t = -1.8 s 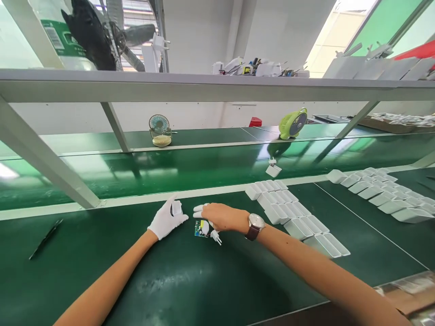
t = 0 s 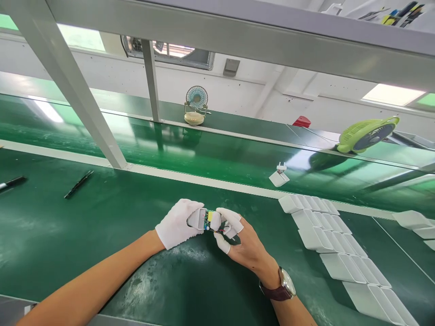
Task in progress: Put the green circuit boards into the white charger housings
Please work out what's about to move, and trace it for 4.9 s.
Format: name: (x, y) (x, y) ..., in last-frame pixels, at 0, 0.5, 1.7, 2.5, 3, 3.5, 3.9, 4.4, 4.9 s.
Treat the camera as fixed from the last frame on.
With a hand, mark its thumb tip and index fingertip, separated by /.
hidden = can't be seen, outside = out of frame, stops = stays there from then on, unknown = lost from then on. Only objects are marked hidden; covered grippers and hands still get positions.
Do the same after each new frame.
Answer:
white charger housing: (197, 219) (197, 221) (205, 220) (200, 219) (200, 209) (200, 212) (201, 214) stops
green circuit board with plug cap: (213, 220) (211, 222) (209, 227) (201, 212) (205, 200) (202, 206) (203, 206) (200, 206) (209, 208)
left hand: (200, 226)/(203, 205) (200, 228)/(205, 210) (202, 226)/(208, 216) (201, 216)/(204, 212) (188, 199)/(190, 188) (185, 197)/(195, 192) (191, 205)/(197, 194) (195, 205)/(200, 198) (208, 225)/(202, 202)
right hand: (220, 231)/(216, 208) (219, 230)/(214, 208) (219, 226)/(216, 207) (209, 227)/(199, 215) (207, 217)/(198, 206) (209, 217)/(202, 204) (205, 220)/(200, 207) (206, 221)/(199, 207) (208, 216)/(199, 213)

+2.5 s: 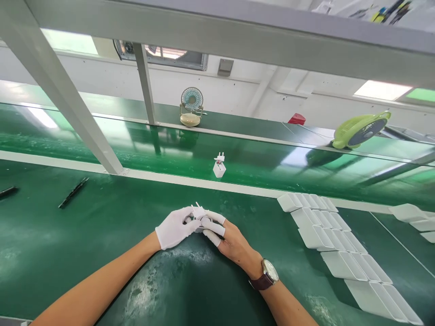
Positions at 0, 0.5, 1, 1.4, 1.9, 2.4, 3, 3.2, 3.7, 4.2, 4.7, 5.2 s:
white charger housing: (199, 222) (199, 213) (198, 216) (200, 218) (198, 219) (201, 219) (203, 226) (203, 226) (201, 227) (198, 225) (204, 217) (200, 217)
green circuit board with plug cap: (200, 215) (202, 203) (200, 209) (202, 209) (199, 209) (208, 211) hidden hidden hidden hidden (205, 210) (199, 211)
left hand: (200, 220)/(203, 214) (186, 202)/(188, 191) (182, 201)/(193, 195) (189, 209)/(195, 197) (193, 209)/(199, 201) (207, 229)/(201, 205) (209, 234)/(204, 208) (210, 236)/(204, 208) (192, 218)/(203, 211) (200, 224)/(204, 210) (199, 221)/(204, 207) (199, 221)/(201, 209)
right hand: (208, 230)/(198, 218) (206, 220)/(197, 210) (208, 220)/(200, 208) (205, 223)/(199, 210) (205, 224)/(198, 210) (207, 219)/(198, 216) (205, 221)/(192, 219) (205, 223)/(193, 219) (205, 223)/(194, 221) (206, 222)/(196, 218) (207, 222)/(203, 209) (207, 225)/(198, 216)

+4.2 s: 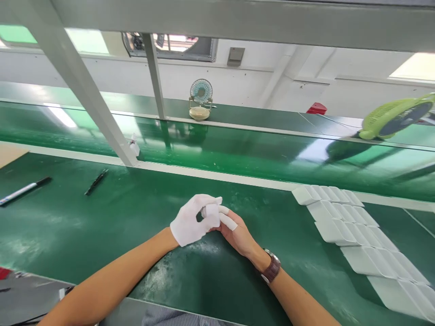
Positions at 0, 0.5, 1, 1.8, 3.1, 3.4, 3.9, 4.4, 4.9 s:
white charger housing: (211, 214) (203, 220) (226, 209) (237, 214) (233, 231) (231, 229) (231, 226) (237, 225) (244, 223)
green circuit board with plug cap: hidden (201, 213) (227, 204) (233, 208) hidden hidden hidden hidden hidden
left hand: (213, 214)/(217, 200) (211, 212)/(216, 198) (211, 212)/(213, 201) (207, 209)/(213, 199) (221, 223)/(219, 199) (221, 224)/(219, 198) (222, 225)/(219, 198) (218, 223)/(219, 199) (217, 221)/(219, 199)
right hand: (219, 212)/(209, 208) (219, 212)/(215, 200) (219, 215)/(211, 206) (220, 213)/(213, 202) (222, 211)/(210, 212) stops

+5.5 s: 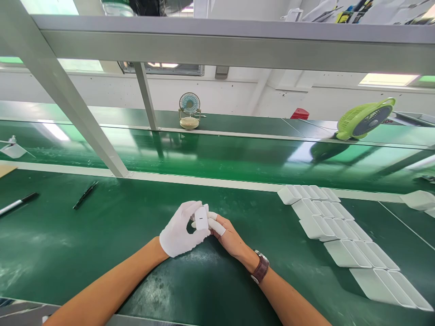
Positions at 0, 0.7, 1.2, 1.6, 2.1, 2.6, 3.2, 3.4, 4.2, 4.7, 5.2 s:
white charger housing: (202, 218) (217, 224) (220, 227) (194, 169) (182, 161) (65, 150) stops
green circuit board with plug cap: hidden (217, 220) (217, 224) (191, 165) (178, 156) (53, 145) stops
white charger housing: (286, 195) (286, 195) (286, 195) (286, 195) (286, 195) (253, 193) (250, 186) (213, 179) (195, 197) (194, 197) (198, 210)
left hand: (202, 225)/(202, 203) (198, 221)/(195, 212) (201, 221)/(199, 210) (187, 169)/(182, 162) (175, 165)/(171, 162) (266, 199)/(269, 190) (257, 188)/(248, 189) (216, 182)/(214, 175) (188, 197)/(195, 192) (198, 200)/(201, 198) (201, 213)/(202, 195)
right hand: (207, 218)/(197, 219) (204, 223)/(201, 213) (213, 214)/(210, 205) (212, 214)/(209, 206) (211, 216)/(209, 207) (206, 216)/(209, 209) (206, 217)/(210, 211) (207, 216)/(210, 209) (208, 215)/(210, 207) (207, 216)/(209, 209) (273, 172)/(275, 165)

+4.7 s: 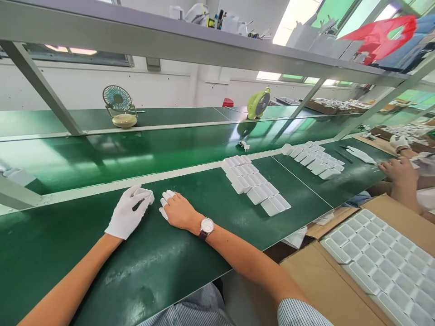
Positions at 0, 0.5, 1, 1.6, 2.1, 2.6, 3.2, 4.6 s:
white charger housing: (144, 197) (152, 205) (156, 204) (152, 204) (151, 204) (151, 214) (152, 217) (152, 218)
green circuit board with plug cap: (243, 146) (243, 146) (222, 143) (141, 172) (157, 204) (141, 203) (137, 210) (137, 210)
left hand: (146, 198)/(150, 195) (153, 209)/(151, 192) (156, 210)/(154, 193) (158, 210)/(155, 191) (159, 215)/(150, 188) (157, 220)/(153, 198) (156, 221)/(153, 201) (159, 220)/(156, 202)
right hand: (160, 210)/(163, 203) (209, 153)/(211, 147) (223, 145)/(225, 145) (170, 181)/(162, 168) (175, 206)/(169, 189) (172, 209)/(166, 192) (170, 217)/(158, 201) (170, 218)/(155, 201)

